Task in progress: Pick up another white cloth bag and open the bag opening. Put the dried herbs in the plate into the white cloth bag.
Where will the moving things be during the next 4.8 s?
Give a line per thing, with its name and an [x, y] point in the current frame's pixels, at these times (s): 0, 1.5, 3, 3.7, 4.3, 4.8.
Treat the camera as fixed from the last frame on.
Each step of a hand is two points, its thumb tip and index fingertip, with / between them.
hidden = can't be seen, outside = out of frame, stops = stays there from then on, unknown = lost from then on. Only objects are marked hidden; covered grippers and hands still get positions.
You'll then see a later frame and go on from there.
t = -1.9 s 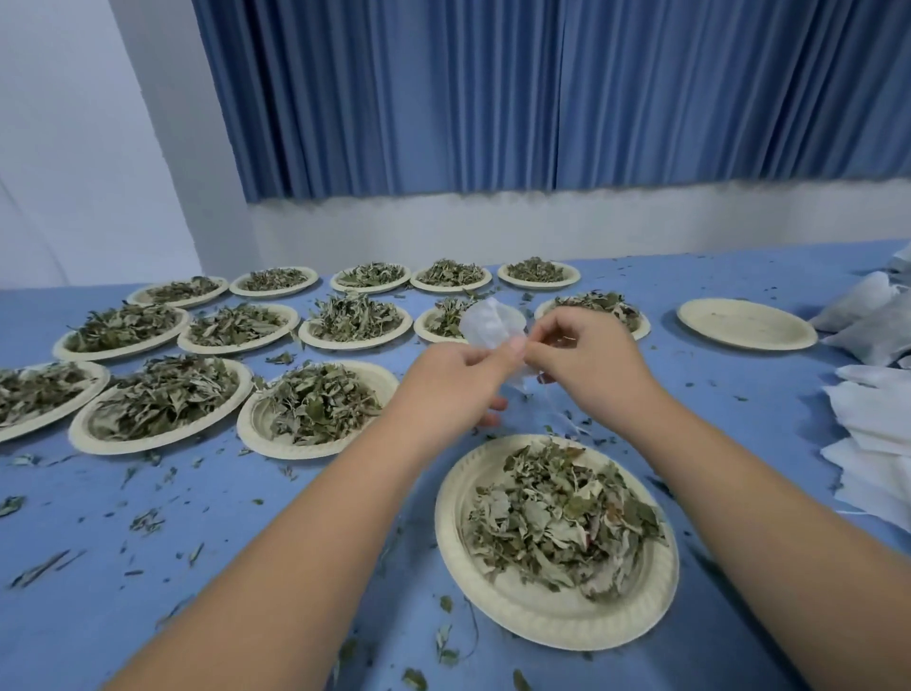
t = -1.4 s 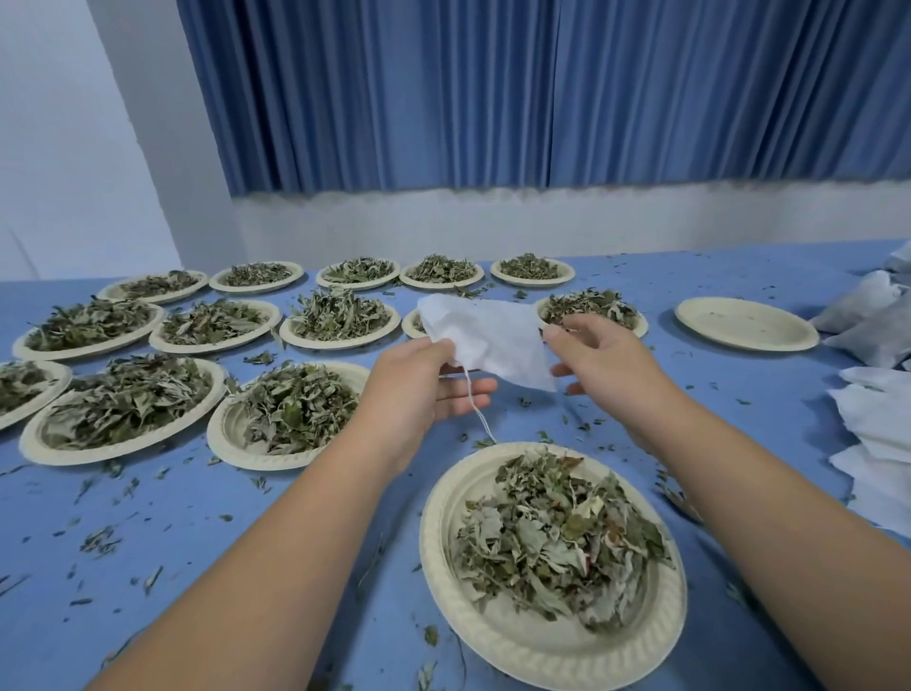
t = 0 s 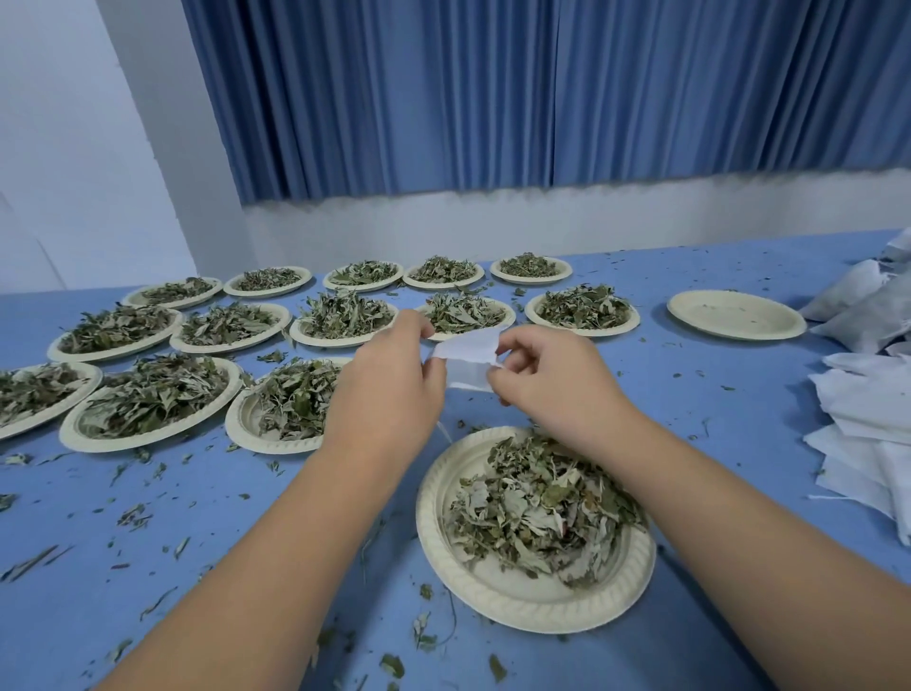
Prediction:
white cloth drawstring bag: [468, 358] [459, 393] [490, 395] [481, 412] [483, 430] [478, 433]
bunch of dried green herbs: [538, 510] [478, 525] [530, 414] [518, 408] [522, 410] [505, 413]
left hand: [432, 350]/[428, 329] [431, 369]/[447, 376] [482, 389]/[496, 382] [485, 381]/[506, 387] stops
right hand: [487, 368]/[489, 359] [466, 539]/[463, 512] [494, 420]/[494, 413] [482, 413]/[476, 384] [486, 409]/[482, 403] [495, 409]/[477, 401]

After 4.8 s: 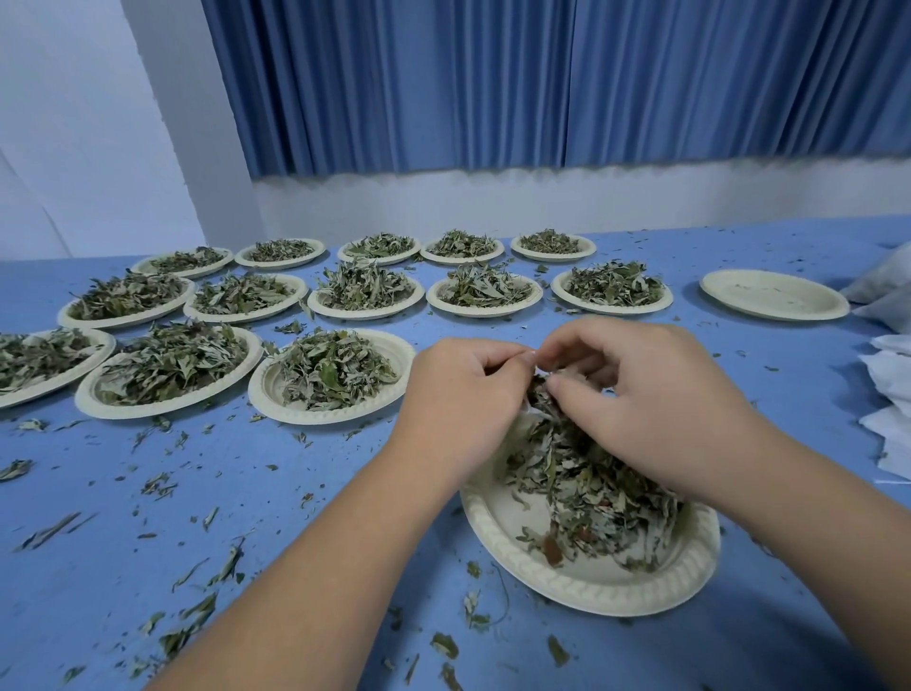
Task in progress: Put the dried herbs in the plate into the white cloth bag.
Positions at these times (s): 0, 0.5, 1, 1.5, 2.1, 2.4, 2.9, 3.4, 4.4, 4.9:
white cloth drawstring bag: [527, 406] [531, 402] [523, 365] [532, 366] [530, 375] [533, 397] [569, 387] [550, 366] [523, 336] [543, 379]
bunch of dried green herbs: [555, 385] [550, 399] [535, 372] [550, 369] [543, 373] [547, 376] [546, 368] [545, 359] [604, 420] [598, 364]
left hand: [535, 350]/[561, 358] [524, 356]/[558, 368] [505, 339]/[524, 348] [528, 337]/[552, 347] [524, 343]/[546, 354] [536, 343]/[559, 356] [565, 339]/[598, 342] [525, 323]/[558, 331] [483, 308]/[497, 305] [534, 339]/[551, 354]
right hand: [547, 380]/[530, 370] [531, 384]/[531, 384] [517, 445]/[523, 325] [546, 373]/[537, 361] [560, 357]/[537, 361] [543, 381]/[540, 371] [549, 362]/[539, 357] [557, 345]/[566, 334] [556, 431]/[549, 424] [565, 369]/[558, 355]

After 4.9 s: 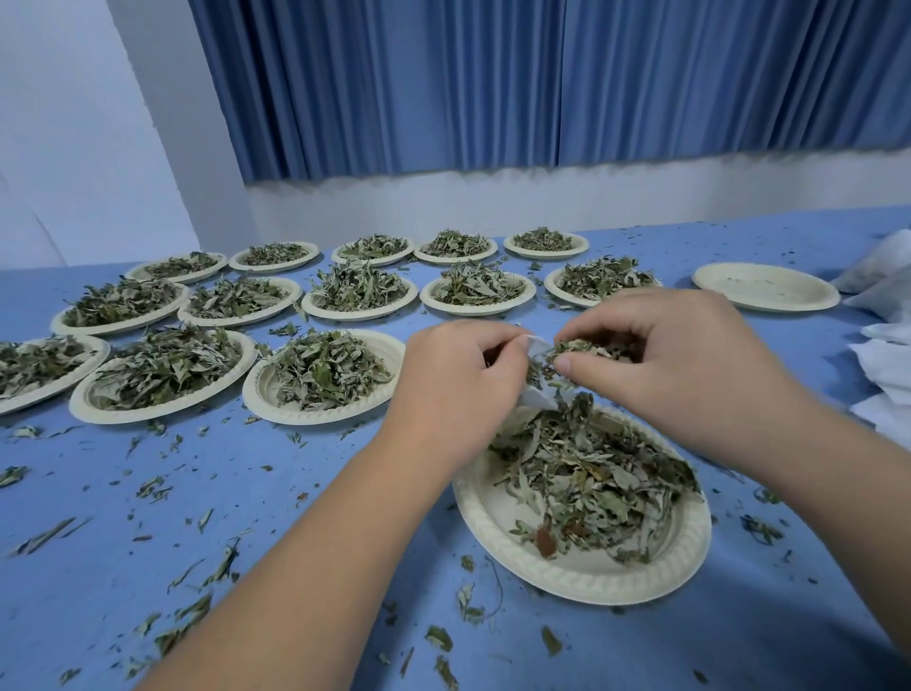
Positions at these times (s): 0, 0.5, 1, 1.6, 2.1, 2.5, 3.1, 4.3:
white cloth drawstring bag: [534, 373] [549, 398] [540, 394] [524, 395] [531, 382] [561, 386] [558, 384] [520, 352]
bunch of dried green herbs: [587, 356] [579, 371] [569, 377] [543, 372] [540, 364] [545, 365] [551, 365] [613, 467]
left hand: [523, 333]/[541, 349] [544, 343]/[582, 361] [538, 341]/[567, 355] [528, 331]/[555, 345] [527, 325]/[558, 337] [556, 343]/[590, 352] [540, 330]/[577, 343] [486, 317]/[511, 316]
right hand: [553, 363]/[547, 349] [542, 374]/[546, 355] [537, 385]/[529, 367] [529, 375]/[520, 358] [541, 356]/[535, 344] [543, 377]/[570, 361] [552, 363]/[581, 359] [604, 552]/[546, 445]

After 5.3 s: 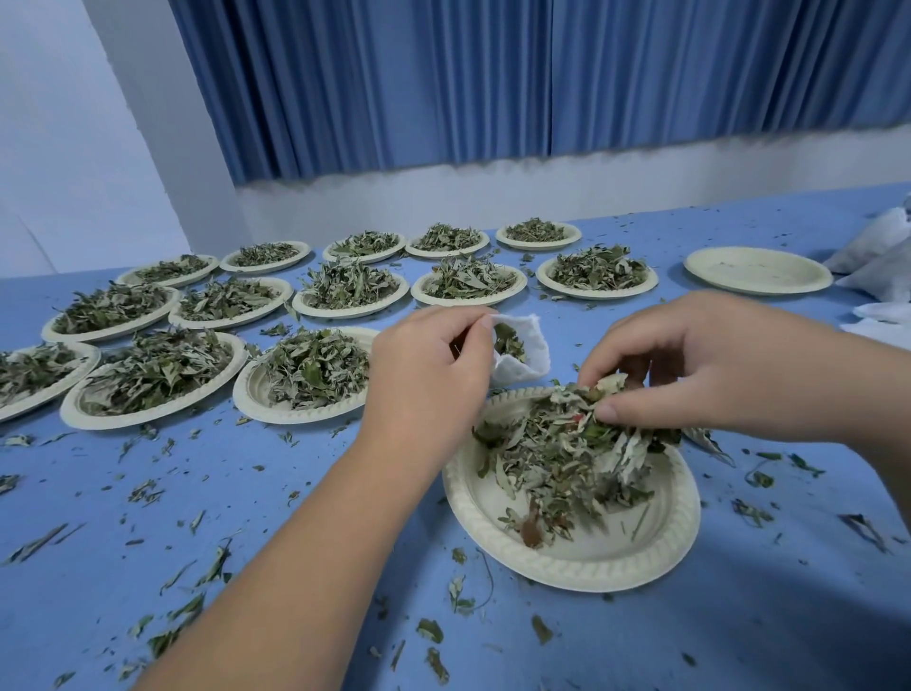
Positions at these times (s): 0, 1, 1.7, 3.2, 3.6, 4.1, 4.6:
white cloth drawstring bag: [517, 352] [552, 389] [542, 389] [527, 389] [529, 376] [514, 367] [515, 358]
bunch of dried green herbs: [621, 413] [586, 377] [577, 366] [554, 387] [555, 380] [548, 357] [550, 350]
left hand: [483, 313]/[505, 312] [549, 339]/[571, 359] [535, 335]/[568, 346] [522, 336]/[564, 335] [525, 326]/[551, 342] [502, 319]/[536, 323] [503, 318]/[534, 326]
right hand: [596, 414]/[570, 393] [566, 374]/[546, 365] [546, 369]/[538, 359] [524, 331]/[566, 335] [541, 311]/[561, 342] [512, 440]/[515, 290] [532, 357]/[520, 321]

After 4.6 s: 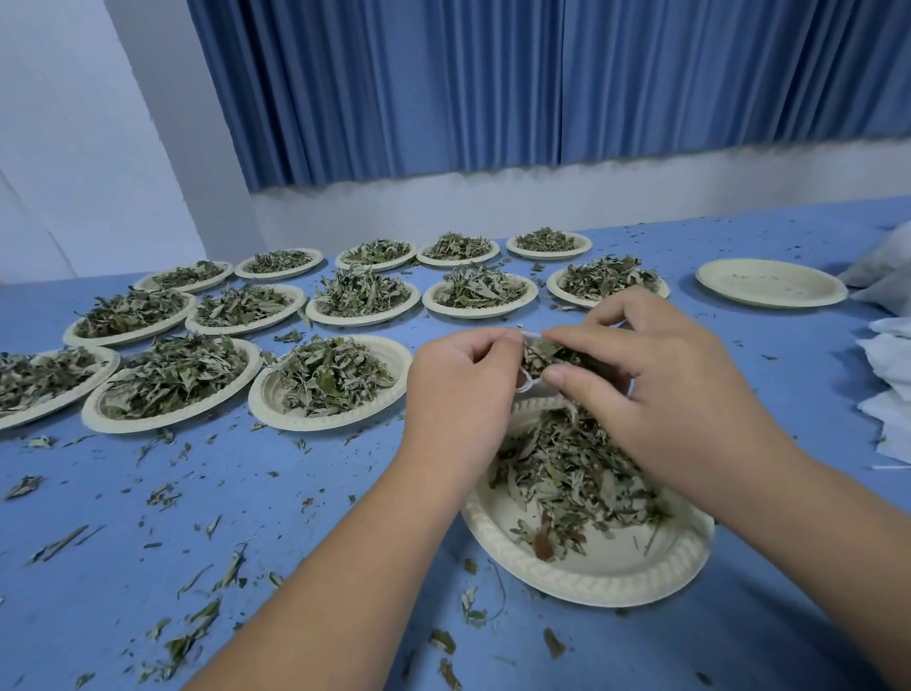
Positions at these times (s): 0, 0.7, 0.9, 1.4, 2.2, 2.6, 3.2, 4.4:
white cloth drawstring bag: [528, 370] [553, 389] [560, 396] [559, 392] [579, 389] [546, 360] [516, 350] [519, 352]
bunch of dried green herbs: [564, 363] [586, 374] [593, 380] [569, 377] hidden hidden [507, 336] [586, 458]
left hand: [516, 330]/[548, 339] [545, 335]/[578, 350] [561, 345]/[592, 372] [553, 336]/[584, 357] [560, 341]/[597, 351] [522, 313]/[563, 321] [479, 303]/[510, 306] [485, 312]/[511, 309]
right hand: [546, 370]/[533, 334] [556, 389]/[571, 373] [570, 384]/[576, 391] [564, 376]/[558, 369] [549, 390]/[540, 364] [526, 358]/[503, 342] [536, 419]/[547, 370] [545, 475]/[531, 456]

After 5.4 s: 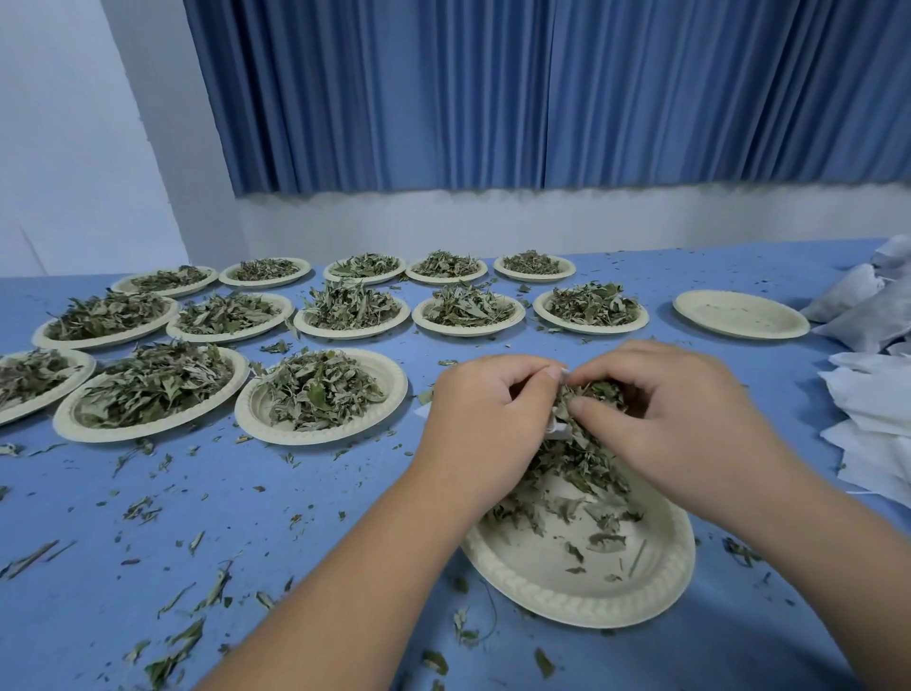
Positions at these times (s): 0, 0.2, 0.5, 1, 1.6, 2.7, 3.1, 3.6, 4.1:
white cloth drawstring bag: [557, 406] [561, 403] [563, 415] [557, 411] [555, 404] [567, 396] [553, 382] [571, 388] [560, 387]
bunch of dried green herbs: [592, 399] [595, 393] [594, 398] [576, 384] [563, 389] [558, 382] [556, 380] [568, 385] [562, 380]
left hand: [550, 364]/[579, 372] [555, 364]/[584, 368] [560, 364]/[593, 383] [558, 358]/[583, 387] [552, 355]/[577, 384] [556, 359]/[589, 378] [523, 337]/[548, 356] [560, 350]/[592, 373] [548, 346]/[575, 355]
right hand: [565, 405]/[551, 385] [563, 403]/[566, 375] [563, 411]/[554, 395] [560, 397]/[567, 369] [552, 391]/[558, 365] [556, 388]/[581, 377] [532, 433]/[565, 354] [565, 384]/[566, 369] [560, 397]/[571, 368]

